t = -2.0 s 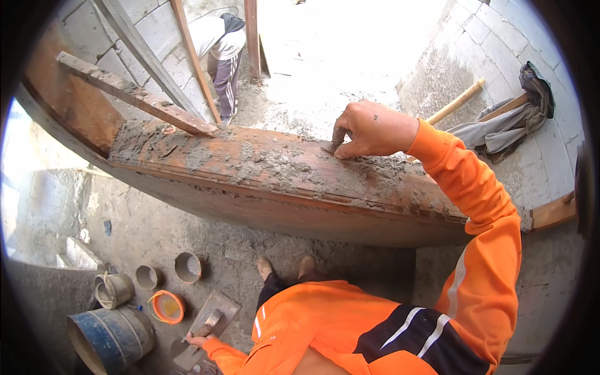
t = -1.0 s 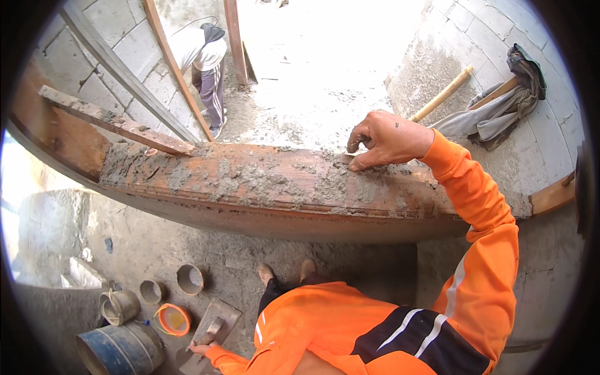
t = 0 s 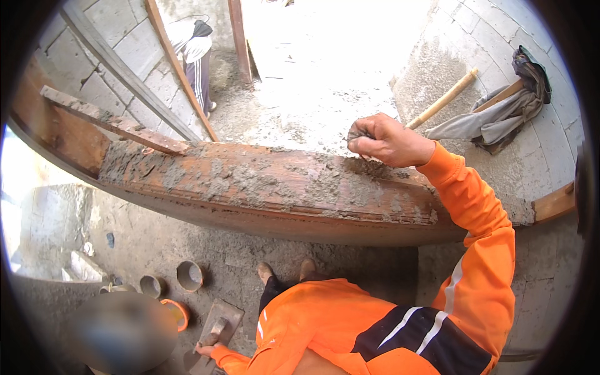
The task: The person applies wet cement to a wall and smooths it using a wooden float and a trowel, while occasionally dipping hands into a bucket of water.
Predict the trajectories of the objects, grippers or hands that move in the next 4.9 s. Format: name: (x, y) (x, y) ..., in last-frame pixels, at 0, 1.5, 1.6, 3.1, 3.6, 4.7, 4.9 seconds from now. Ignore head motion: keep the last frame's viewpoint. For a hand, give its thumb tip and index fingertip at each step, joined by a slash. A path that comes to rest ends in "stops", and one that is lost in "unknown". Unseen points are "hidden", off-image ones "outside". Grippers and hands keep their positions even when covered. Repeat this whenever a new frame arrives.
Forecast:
long wooden plastering float: (216, 332) (214, 332) (213, 332) (215, 336) (209, 326) (201, 337) (189, 323)
bunch of cement-covered nails: (359, 139) (379, 142) (379, 145) (407, 129) (486, 154) (352, 186) (211, 171)
left hand: (194, 342)/(197, 338) (193, 341)/(195, 338) (192, 342)/(194, 338) (190, 345)/(194, 344) (186, 329)/(192, 330) (184, 348)/(186, 344) (170, 338)/(171, 333)
right hand: (355, 143)/(365, 147) (366, 162)/(374, 157) (368, 172)/(373, 157) (417, 123)/(411, 134) (485, 134)/(488, 155) (332, 197)/(332, 186) (203, 189)/(214, 178)

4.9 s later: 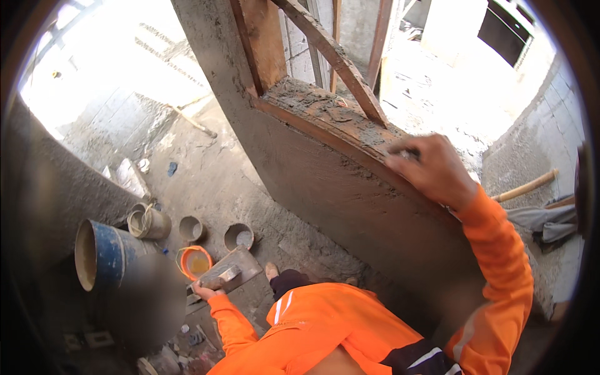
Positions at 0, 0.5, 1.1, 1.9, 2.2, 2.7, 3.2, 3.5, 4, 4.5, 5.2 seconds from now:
long wooden plastering float: (223, 277) (198, 266) (196, 276) (193, 275) (191, 274) (193, 267) (196, 272) (199, 274) (201, 275) stops
pointed steel trowel: hidden (159, 271) (161, 281) (160, 277) (159, 278) (157, 269) (161, 273) (163, 277) (166, 282) (164, 282) (166, 288)
bunch of cement-covered nails: (409, 154) (398, 117) (320, 85) (333, 87) (354, 78) (364, 85) (357, 99) (359, 97) (356, 88) (347, 94) (328, 85)
left hand: (195, 281)/(198, 277) (171, 265)/(177, 264) (175, 274)/(181, 273) (171, 272)/(177, 271) (170, 272)/(175, 271) (170, 264)/(175, 261) (172, 269)/(178, 266) (176, 272)/(181, 271) (177, 276)/(183, 274) (176, 275)/(181, 274) (177, 280)/(182, 279)
right hand: (399, 163)/(403, 160) (390, 103)/(391, 115) (317, 88)/(342, 83) (328, 76)/(340, 82) (356, 68)/(361, 76) (367, 73)/(366, 80) (357, 106)/(359, 93) (362, 108)/(364, 98) (354, 99)/(366, 93) (341, 92)/(360, 85) (326, 85)/(343, 83)

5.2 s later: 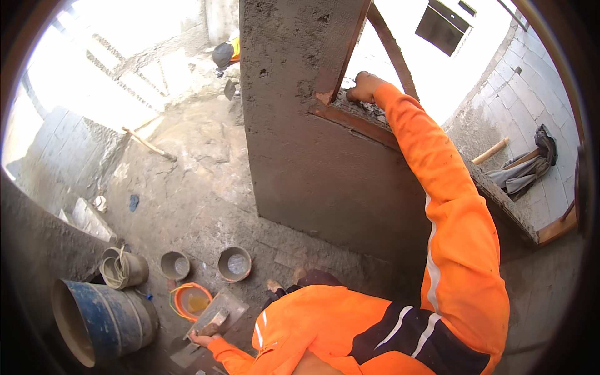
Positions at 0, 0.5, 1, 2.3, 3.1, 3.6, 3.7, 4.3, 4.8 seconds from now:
long wooden plastering float: (216, 322) (214, 321) (212, 319) (206, 322) (219, 337) (244, 358) (251, 362) outside outside
pointed steel trowel: (181, 343) (180, 343) (176, 339) (173, 346) (193, 366) outside outside outside outside
bunch of cement-covered nails: (351, 95) (386, 103) (378, 109) (389, 164) (367, 86) (345, 79) (365, 75) (213, 229) (113, 371)
left hand: (190, 330)/(195, 327) (187, 331)/(192, 328) (187, 326)/(191, 323) (181, 333)/(186, 332) (196, 353)/(199, 349) outside/(228, 371) outside outside outside
right hand: (351, 95)/(362, 94) (384, 97)/(393, 103) (383, 116)/(381, 110) (393, 157)/(393, 162) (362, 87)/(367, 94) (355, 86)/(357, 81) (361, 84)/(366, 84) (208, 229)/(209, 227) (112, 373)/(113, 370)

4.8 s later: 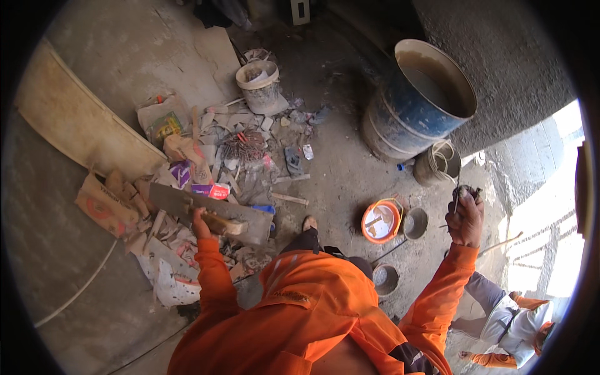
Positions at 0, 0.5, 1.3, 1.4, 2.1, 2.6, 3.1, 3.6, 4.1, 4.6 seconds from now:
long wooden plastering float: (221, 220) (226, 244) (295, 181) (292, 173) (310, 151) (324, 134) (355, 171) (381, 252) (355, 347) outside
pointed steel trowel: (176, 202) (190, 230) (250, 180) (247, 172) (281, 144) (308, 124) (333, 158) (353, 243) (329, 335) outside
bunch of cement-covered nails: (464, 194) (392, 33) outside outside hidden hidden hidden hidden hidden hidden
left hand: (200, 206)/(202, 209) (219, 234)/(217, 238) (286, 176)/(286, 181) (286, 168)/(287, 174) (299, 109)/(299, 118) (343, 111)/(340, 122) (348, 127)/(348, 140) (352, 193)/(354, 203) (338, 279)/(338, 291) (384, 347)/(379, 360)
right hand: (463, 190)/(462, 193) (388, 33)/(397, 38) outside outside (272, 25)/(271, 29) (276, 65)/(280, 66) (277, 126)/(268, 134) (303, 179)/(302, 190) (338, 269)/(337, 284) (354, 368)/(348, 371)

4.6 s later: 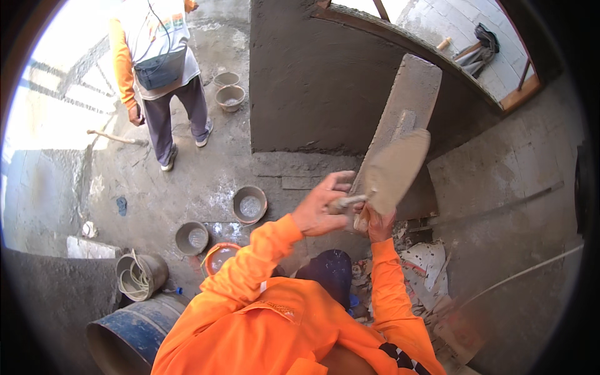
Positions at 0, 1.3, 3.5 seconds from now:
long wooden plastering float: (398, 141) (334, 143) (311, 83)
pointed steel trowel: (389, 175) (215, 165) (219, 167)
left hand: (343, 220)/(353, 202) (222, 163)/(222, 163) (233, 163)/(234, 163)
right hand: (373, 201)/(375, 192) (346, 149)/(345, 142) (306, 79)/(307, 77)

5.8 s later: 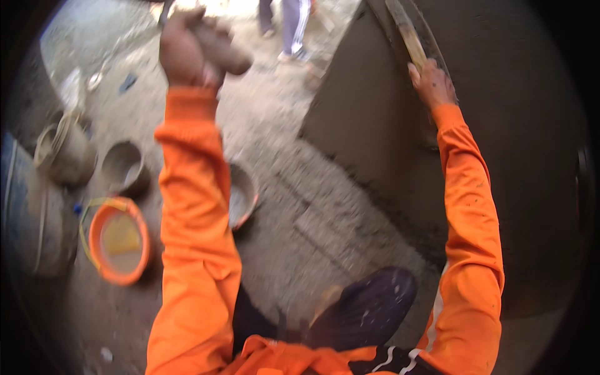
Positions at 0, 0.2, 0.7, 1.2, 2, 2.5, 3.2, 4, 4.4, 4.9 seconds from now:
long wooden plastering float: (417, 61) (374, 186) (321, 251) stops
pointed steel trowel: (183, 21) (189, 31) (207, 61) (350, 178) (343, 203) (346, 203) (385, 260) (318, 215) (364, 241) (339, 206)
cement-coated reddish bucket: (238, 195) (238, 195) (238, 195) (238, 195) (238, 195) (281, 197) (296, 192) (390, 196) (344, 184) (335, 176)
left hand: (203, 17)/(203, 22) outside (256, 21)/(249, 26) (352, 215)/(347, 208) (278, 207)/(281, 212) (213, 190)/(207, 193) (218, 192)/(217, 191) (303, 175)/(307, 176) (256, 177)/(254, 172) (261, 166)/(261, 168)
right hand: (417, 75)/(433, 75) (379, 195)/(389, 188) (336, 268)/(344, 258) (348, 248)/(346, 236) (358, 232)/(363, 229) (334, 233)/(342, 229) (389, 275)/(392, 272) (344, 237)/(346, 226) (369, 251)/(371, 254) (337, 209)/(341, 209)

